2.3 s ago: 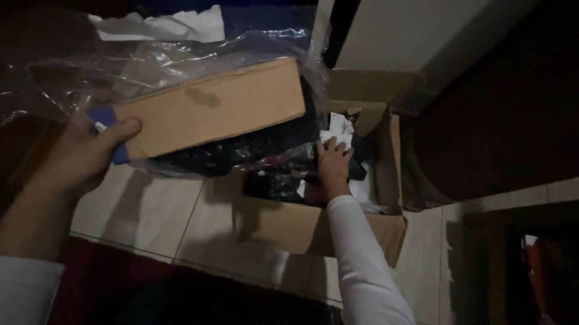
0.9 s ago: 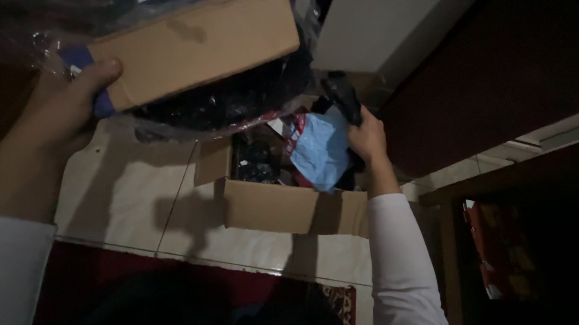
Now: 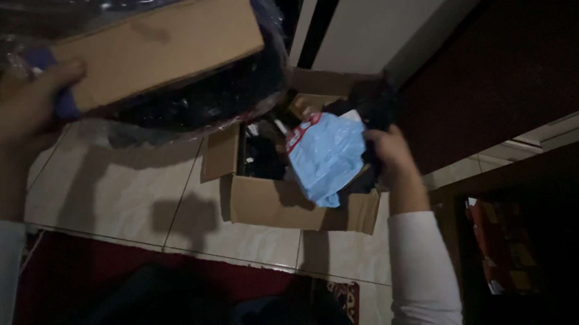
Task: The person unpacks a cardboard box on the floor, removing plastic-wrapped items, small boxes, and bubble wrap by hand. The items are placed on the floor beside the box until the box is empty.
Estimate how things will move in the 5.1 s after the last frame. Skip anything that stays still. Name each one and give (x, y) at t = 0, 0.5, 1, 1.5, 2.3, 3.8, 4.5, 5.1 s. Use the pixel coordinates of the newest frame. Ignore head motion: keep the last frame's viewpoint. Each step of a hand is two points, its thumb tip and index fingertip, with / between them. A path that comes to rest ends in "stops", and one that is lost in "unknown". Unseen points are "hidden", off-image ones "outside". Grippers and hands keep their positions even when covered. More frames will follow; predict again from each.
large open cardboard box: (303, 158) (303, 158) (303, 158) (303, 158) (303, 158) (306, 178) (304, 168) (305, 162)
blue-taped brown box with plastic bags: (158, 59) (63, 71) (116, 150) (103, 166) (145, 130) stops
bunch of blue mailer and dark packaging: (327, 152) (302, 153) (185, 151) (171, 162) (161, 168) (205, 189) stops
yellow-brown box with bubble wrap: hidden hidden (277, 142) (277, 142) (277, 142) (277, 142) (301, 140) (244, 77)
left hand: (78, 67)/(81, 51) (50, 96)/(45, 93) (152, 163)/(143, 159) (152, 186)/(125, 174) (90, 189)/(81, 176) (247, 195)/(236, 160) (244, 179)/(233, 153) (250, 124)/(227, 107)
right hand: (365, 134)/(368, 126) (345, 125)/(349, 118) (242, 137)/(245, 128) (218, 150)/(230, 134) (217, 162)/(228, 138) (302, 189)/(307, 154) (326, 182)/(332, 150) (253, 141)/(284, 99)

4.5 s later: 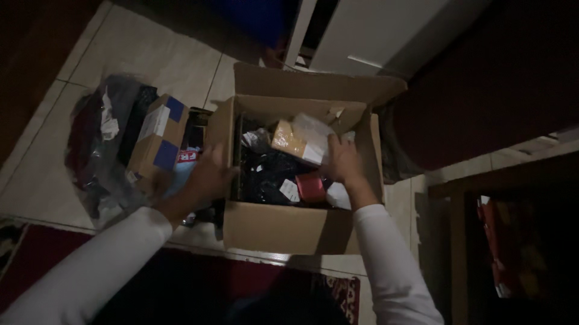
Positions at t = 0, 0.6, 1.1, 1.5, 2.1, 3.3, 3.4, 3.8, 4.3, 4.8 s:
yellow-brown box with bubble wrap: (303, 142) (236, 78) (136, 79) (164, 119) (197, 153) (211, 156) stops
white foam wrap: (338, 194) (338, 194) (338, 194) (338, 194) (342, 166) (325, 131) (309, 137) (255, 126) (140, 137) (149, 148)
left hand: (239, 172)/(227, 144) (244, 117)/(220, 95) (169, 111)/(117, 72) (178, 141)/(126, 82) (180, 164)/(158, 152) (282, 147)/(262, 120) (291, 150)/(266, 121) (232, 125)/(222, 100) (136, 138)/(113, 117) (197, 143)/(202, 126)
right hand: (325, 174)/(332, 140) (248, 135)/(282, 88) (169, 156)/(188, 96) (232, 149)/(244, 128) (314, 190)/(347, 165) (337, 149)/(336, 114) (315, 145)/(316, 112) (303, 144)/(298, 125) (328, 182)/(338, 165) (309, 186)/(317, 192)

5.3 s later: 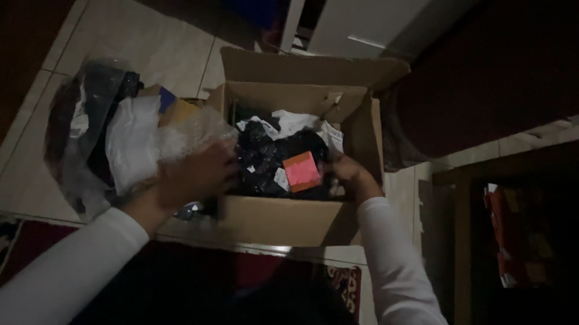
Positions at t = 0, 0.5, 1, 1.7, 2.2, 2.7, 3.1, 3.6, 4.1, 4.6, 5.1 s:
bundle of black and clear plastic bags: (282, 158) (300, 143) (276, 88) (113, 91) (124, 130) (128, 127) (103, 148) (108, 145) (108, 173) stops
black wrapper with red and white label: hidden hidden hidden (298, 151) (298, 151) (298, 151) (286, 154) (293, 159) (212, 91) (111, 101) (126, 127)
left hand: (236, 182)/(239, 168) (263, 201)/(263, 137) (250, 152)/(237, 59) (97, 149)/(112, 66) (91, 151)/(103, 112) (192, 199)/(214, 139) (166, 182)/(190, 150) (164, 159)/(180, 128) (227, 114)/(176, 70) (112, 141)/(87, 85) (138, 160)/(120, 109)
right hand: (324, 170)/(320, 161) (333, 148)/(322, 121) (306, 103)/(298, 50) (164, 124)/(172, 84) (210, 194)/(212, 165) (302, 168)/(313, 130) (301, 176)/(301, 130) (310, 170)/(316, 153) (234, 119)/(245, 78) (322, 159)/(324, 134) (319, 174)/(321, 156)

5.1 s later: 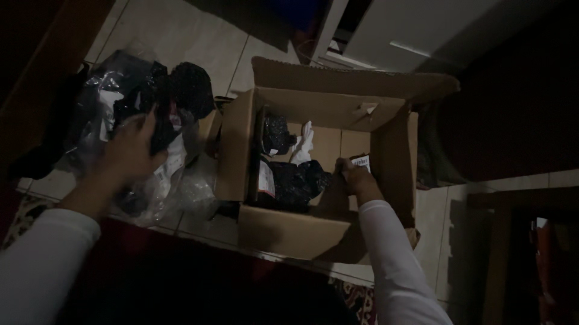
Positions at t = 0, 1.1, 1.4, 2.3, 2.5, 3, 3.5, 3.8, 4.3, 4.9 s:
black wrapper with red and white label: (158, 122) (158, 120) (153, 114) (160, 113) (158, 108) hidden hidden hidden hidden hidden
bunch of labelled black wrappers and orange box: (282, 144) (282, 144) (279, 148) (295, 130) (292, 99) (170, 101) (97, 66) (141, 106) (146, 110) (149, 106)
crumpled black plastic wad: (291, 183) (291, 183) (291, 183) (291, 183) (291, 183) (291, 183) (291, 183) (291, 183) (269, 185) (273, 186)
crumpled white paper scrap: hidden hidden hidden hidden hidden hidden (6, 15) (220, 81) stops
left hand: (167, 154)/(154, 102) (186, 155)/(181, 110) (184, 156)/(184, 113) (188, 150)/(186, 108) (189, 117)/(174, 81) (157, 107)/(136, 58) (108, 80)/(44, 31) (190, 146)/(193, 104) (194, 143)/(201, 108) (192, 161)/(210, 131)
right hand: (343, 180)/(347, 161) (266, 180)/(286, 155) (264, 174)/(288, 146) (302, 139)/(304, 134) (296, 112)/(299, 99) (180, 117)/(177, 95) (264, 127)/(269, 117) (257, 172)/(274, 154) (270, 173)/(267, 166) (269, 202)/(268, 164)

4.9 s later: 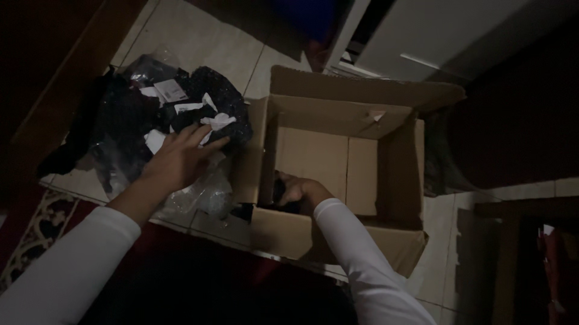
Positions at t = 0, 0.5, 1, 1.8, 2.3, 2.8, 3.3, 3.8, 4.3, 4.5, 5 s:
crumpled black plastic wad: (285, 192) (316, 156) (243, 135) (224, 124) (242, 142) stops
left hand: (207, 166)/(225, 137) (213, 152)/(232, 121) (220, 121)/(221, 100) (220, 129)/(208, 101) (301, 196)/(286, 177) (303, 213)/(300, 187) (297, 216)/(302, 190) (296, 207)/(298, 189) (279, 176)/(275, 150) (269, 165)/(264, 142) (255, 160)/(252, 128)
right hand: (277, 208)/(277, 170) (316, 159)/(315, 129) (237, 147)/(248, 106) (329, 237)/(326, 211) (336, 237)/(338, 225) (333, 244)/(337, 228) (332, 247)/(335, 233) (332, 226)/(331, 209) (377, 184)/(387, 177) (422, 177)/(440, 177) (423, 187)/(404, 192)

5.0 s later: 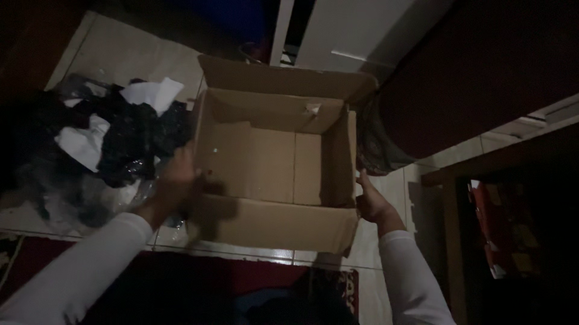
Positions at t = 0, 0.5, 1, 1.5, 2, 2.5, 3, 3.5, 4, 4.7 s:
large open cardboard box: (276, 157) (271, 151) (270, 152) (287, 154) (287, 153) (297, 155) (299, 157) (299, 155) (298, 154) (297, 151)
left hand: (200, 170)/(193, 139) (191, 166)/(183, 139) (193, 167)/(186, 140) (210, 152)/(207, 143) (203, 153)/(207, 164) (197, 160)/(178, 150) (228, 137)/(212, 106) (201, 106)/(190, 85) (233, 69)/(224, 56) (226, 57)/(222, 55)
right hand: (366, 170)/(354, 179) (363, 175)/(356, 188) (378, 161)/(390, 160) (385, 163)/(397, 152) (391, 165)/(405, 155) (399, 164)/(412, 159) (393, 165)/(408, 146) (394, 162)/(411, 145) (392, 163)/(405, 150) (390, 165)/(398, 151)

